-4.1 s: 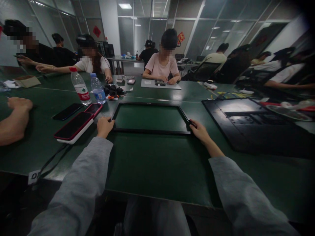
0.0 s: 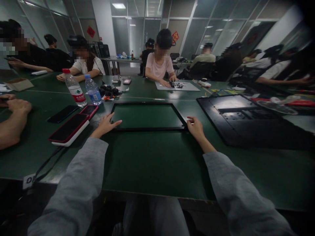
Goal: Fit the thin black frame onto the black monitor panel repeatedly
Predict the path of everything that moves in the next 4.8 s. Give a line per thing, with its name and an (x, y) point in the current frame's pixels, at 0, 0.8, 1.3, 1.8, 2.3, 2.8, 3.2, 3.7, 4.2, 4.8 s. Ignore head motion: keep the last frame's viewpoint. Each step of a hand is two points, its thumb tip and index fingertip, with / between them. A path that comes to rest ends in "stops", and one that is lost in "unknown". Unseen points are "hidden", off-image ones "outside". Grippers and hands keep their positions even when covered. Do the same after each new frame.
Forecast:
thin black monitor frame: (146, 116) (146, 112) (148, 103) (151, 91) (154, 97) (150, 106) (149, 110) (147, 112) stops
black monitor back panel: (246, 119) (246, 119) (228, 117) (209, 114) (147, 113) stops
left hand: (120, 122)/(115, 114) (123, 125)/(119, 123) (122, 121)/(119, 120) (121, 117)/(117, 116) (122, 120)/(118, 118) (123, 126)/(118, 122) (123, 129)/(118, 127) (110, 116)/(107, 114) (111, 117)/(108, 116) (113, 116)/(110, 118)
right hand: (188, 121)/(186, 117) (221, 121)/(234, 111) unknown

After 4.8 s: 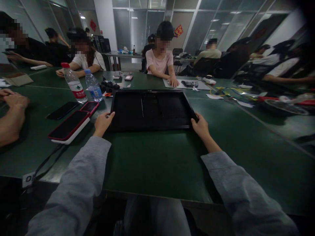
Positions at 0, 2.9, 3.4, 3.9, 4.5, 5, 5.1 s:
thin black monitor frame: (150, 110) (262, 119) (236, 101) (213, 85) (160, 96) (149, 111) (149, 112)
black monitor back panel: (150, 111) (257, 121) stops
left hand: (114, 113)/(111, 115) (108, 114)/(109, 111) (109, 114)/(109, 111) (109, 111)/(109, 110) (111, 106)/(111, 108) (109, 116)/(109, 115) (110, 117)/(108, 117)
right hand: (191, 118)/(194, 112) (251, 130)/(279, 119) unknown

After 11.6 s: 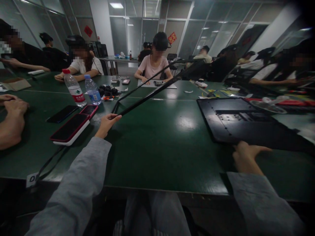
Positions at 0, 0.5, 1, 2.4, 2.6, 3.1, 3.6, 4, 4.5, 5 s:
thin black monitor frame: (155, 85) (154, 81) (157, 96) (149, 111) stops
black monitor back panel: hidden (189, 114) (149, 113) stops
left hand: (122, 115)/(118, 117) (121, 115)/(116, 115) (122, 119)/(118, 117) (125, 127)/(121, 124) (118, 118)/(115, 114) (112, 118)/(110, 115) (113, 119)/(112, 116) (113, 119)/(111, 117) (114, 117)/(111, 118) (113, 116)/(111, 114)

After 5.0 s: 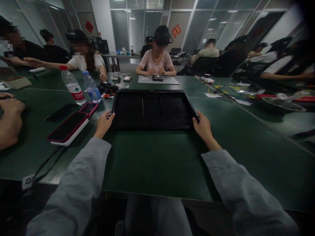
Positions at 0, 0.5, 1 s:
thin black monitor frame: (152, 109) (151, 112) (150, 116)
black monitor back panel: (152, 110) (151, 112) (150, 117)
left hand: (113, 114)/(111, 112) (113, 113)/(113, 113) (109, 111)/(109, 119)

